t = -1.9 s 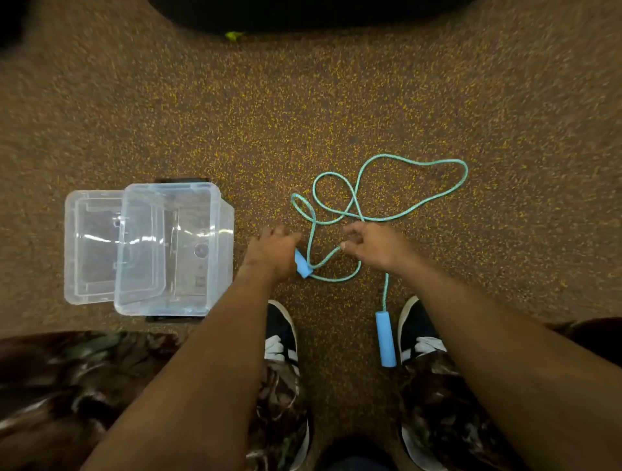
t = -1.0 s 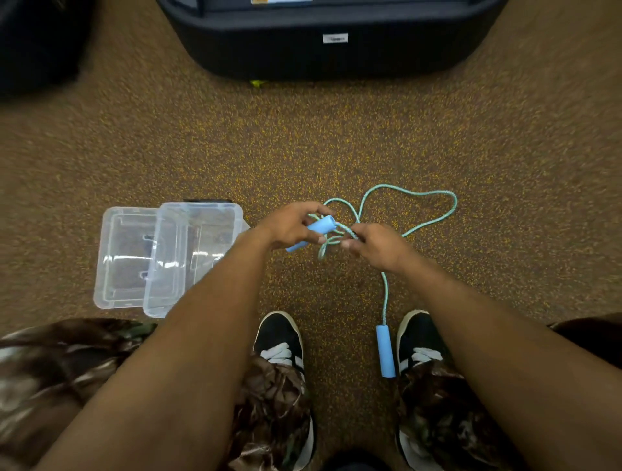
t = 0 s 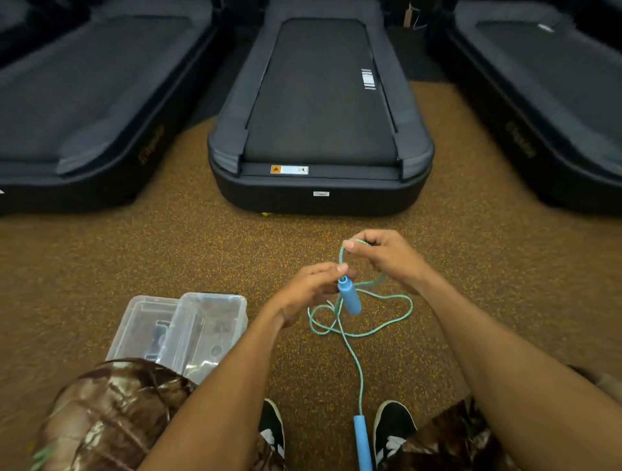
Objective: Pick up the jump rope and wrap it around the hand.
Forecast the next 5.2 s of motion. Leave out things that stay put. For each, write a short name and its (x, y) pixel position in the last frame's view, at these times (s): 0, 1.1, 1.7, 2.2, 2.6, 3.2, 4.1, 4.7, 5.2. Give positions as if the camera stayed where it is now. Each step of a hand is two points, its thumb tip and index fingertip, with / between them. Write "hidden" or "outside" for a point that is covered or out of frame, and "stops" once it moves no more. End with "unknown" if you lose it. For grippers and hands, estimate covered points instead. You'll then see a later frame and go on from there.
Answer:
green jump rope with blue handles: (348, 303) (341, 229) (360, 231) (358, 238) (346, 232) (345, 237) (345, 242) (355, 221) (337, 226)
left hand: (348, 268)/(354, 277) (343, 114)/(369, 112) (367, 156)/(378, 125) (349, 170)/(358, 121) (331, 197)/(342, 147) (370, 183)/(400, 174) (363, 177)/(398, 179) (358, 138)/(388, 116) (325, 146)/(344, 129)
right hand: (345, 243)/(345, 251) (377, 146)/(364, 160) (385, 217)/(373, 220) (379, 231)/(365, 236) (349, 244)/(364, 255) (355, 185)/(357, 162) (376, 140)/(360, 183) (366, 209)/(350, 210) (346, 246)/(341, 260)

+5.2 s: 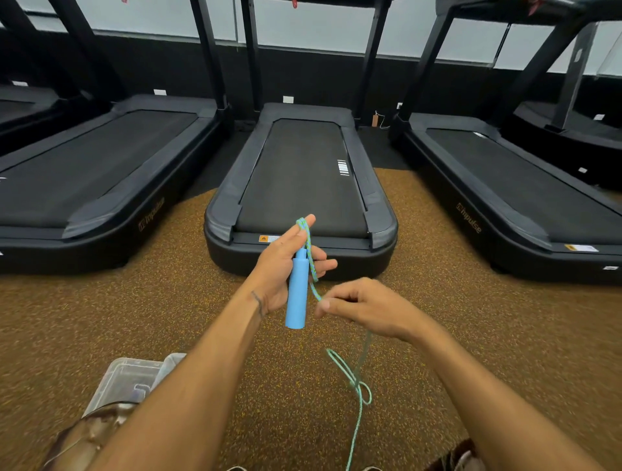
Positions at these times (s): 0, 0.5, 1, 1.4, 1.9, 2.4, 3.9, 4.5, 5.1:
green jump rope with blue handles: (313, 288) (309, 292) (315, 306) (314, 307) (315, 306) (321, 302) (294, 272) (296, 289) (305, 296)
left hand: (304, 231)/(317, 220) (311, 247)/(326, 238) (328, 265)/(341, 267) (329, 267)/(345, 273) (337, 268)/(358, 272) (334, 260)/(356, 262) (284, 217)/(299, 212) (308, 244)/(321, 247) (319, 249)/(337, 263)
right hand: (318, 303)/(315, 314) (322, 292)/(327, 294) (327, 256)/(321, 245) (330, 253)/(327, 265) (332, 244)/(332, 260) (333, 259)/(329, 258) (304, 299)/(309, 308) (307, 272)/(314, 274) (328, 244)/(318, 241)

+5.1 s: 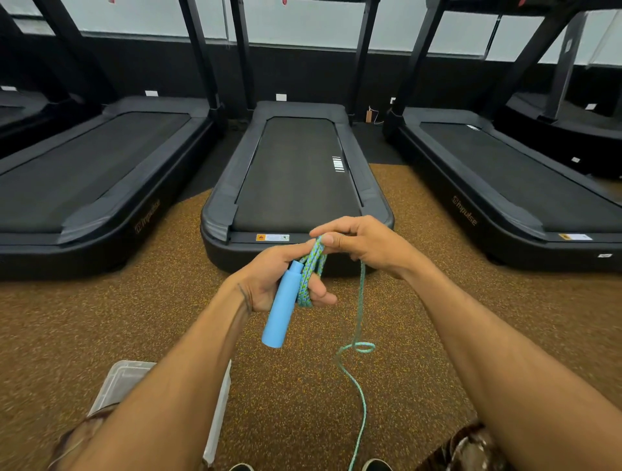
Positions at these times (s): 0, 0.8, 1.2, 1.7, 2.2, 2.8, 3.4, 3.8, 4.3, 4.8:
green jump rope with blue handles: (303, 291) (313, 287) (301, 255) (295, 254) (295, 255) (307, 285) (305, 290) (307, 291) (309, 284) (317, 270)
left hand: (316, 245)/(334, 258) (336, 239)/(360, 249) (296, 195)/(328, 194) (290, 196)/(312, 195) (281, 200)/(305, 196) (323, 241)/(337, 262) (326, 246)/(347, 275) (329, 259)/(347, 265) (329, 252)/(344, 270) (325, 223)/(349, 218)
right hand: (324, 239)/(315, 237) (331, 219)/(331, 238) (344, 242)/(341, 254) (311, 282)/(308, 294) (307, 286)/(306, 295) (313, 258)/(321, 248) (325, 247)/(330, 254) (326, 235)/(323, 250) (339, 227)/(330, 241) (325, 259)/(322, 272)

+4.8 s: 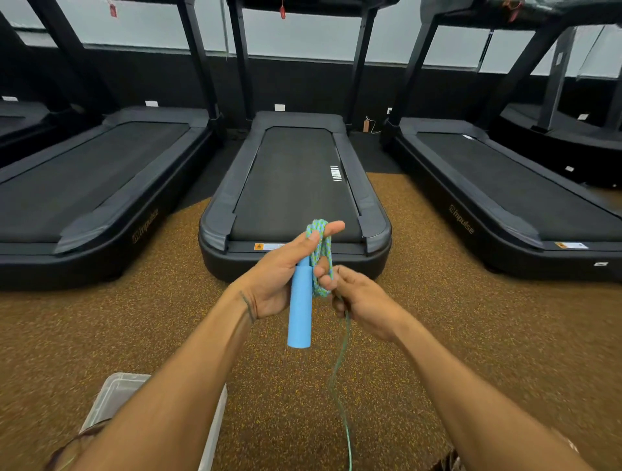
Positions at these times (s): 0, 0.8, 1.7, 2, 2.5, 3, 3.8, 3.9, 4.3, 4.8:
green jump rope with blue handles: (314, 282) (302, 274) (309, 300) (313, 302) (317, 298) (315, 293) (303, 264) (303, 266) (298, 275) (301, 282)
left hand: (322, 235)/(346, 230) (309, 231)/(322, 217) (328, 260)/(331, 279) (328, 253)/(337, 287) (327, 247)/(350, 275) (329, 251)/(352, 257) (299, 211)/(319, 205) (301, 214)/(318, 208) (310, 227)/(323, 219) (318, 241)/(331, 242)
right hand: (322, 271)/(319, 283) (308, 312)/(319, 328) (317, 271)/(338, 256) (328, 253)/(332, 251) (334, 255)/(340, 262) (337, 256)/(322, 253) (313, 296)/(306, 306) (310, 299)/(305, 310) (300, 293)/(309, 298) (306, 277)/(323, 266)

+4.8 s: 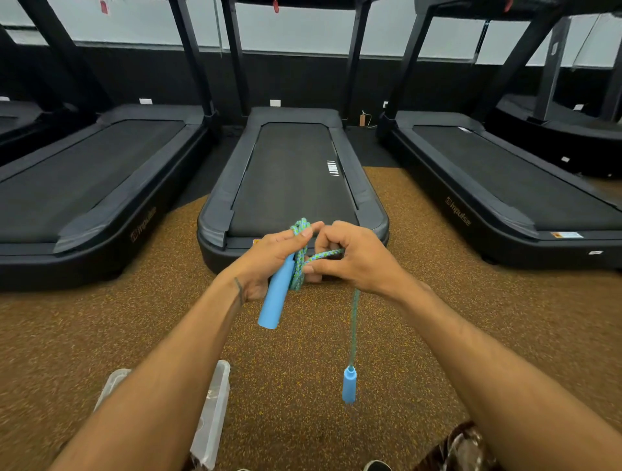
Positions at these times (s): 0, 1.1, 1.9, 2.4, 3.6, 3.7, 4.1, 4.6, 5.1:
green jump rope with blue handles: (299, 274) (310, 287) (308, 274) (303, 255) (299, 270) (301, 273) (307, 293) (311, 293) (314, 271)
left hand: (315, 233)/(328, 234) (329, 251)/(351, 260) (319, 227)/(347, 232) (305, 203)/(330, 198) (305, 223)/(322, 224) (311, 231)/(326, 241) (324, 249)/(318, 286) (317, 272)/(331, 281) (315, 271)/(318, 251)
right hand: (304, 268)/(321, 258) (332, 235)/(325, 239) (328, 240)/(320, 243) (316, 265)/(306, 264) (298, 282)/(309, 279) (298, 278)/(321, 267) (309, 271)/(318, 248) (304, 246)/(318, 267) (318, 244)/(315, 240)

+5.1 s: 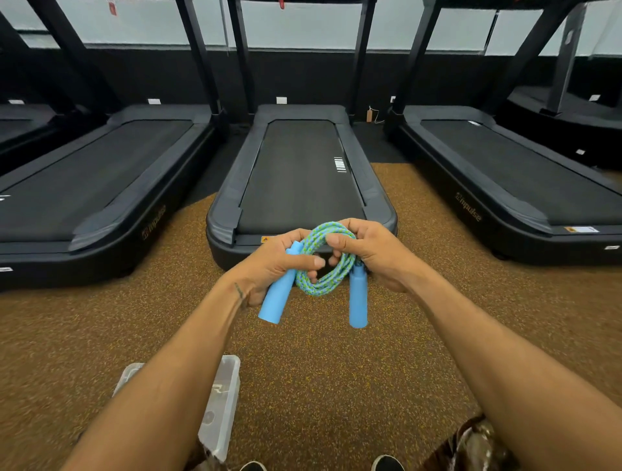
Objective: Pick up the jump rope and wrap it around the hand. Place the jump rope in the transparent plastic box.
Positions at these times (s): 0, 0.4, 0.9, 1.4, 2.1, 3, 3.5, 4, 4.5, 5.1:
green jump rope with blue handles: (323, 266) (307, 257) (238, 258) (183, 302) (182, 372) (201, 404) (208, 411) (202, 411) (204, 409) (184, 405)
left hand: (324, 266)/(326, 246) (321, 259)/(322, 239) (246, 256)/(248, 240) (190, 301)/(191, 284) (183, 372)/(181, 356) (195, 410)/(196, 394) (197, 418)/(195, 390) (202, 415)/(206, 402) (197, 422)/(201, 408) (169, 376)/(171, 378)
right hand: (327, 239)/(324, 235) (330, 215)/(321, 218) (263, 223)/(260, 221) (202, 271)/(200, 267) (199, 344)/(194, 342) (210, 382)/(200, 383) (215, 394)/(207, 391) (213, 394)/(216, 394) (221, 391)/(220, 391) (186, 369)/(181, 376)

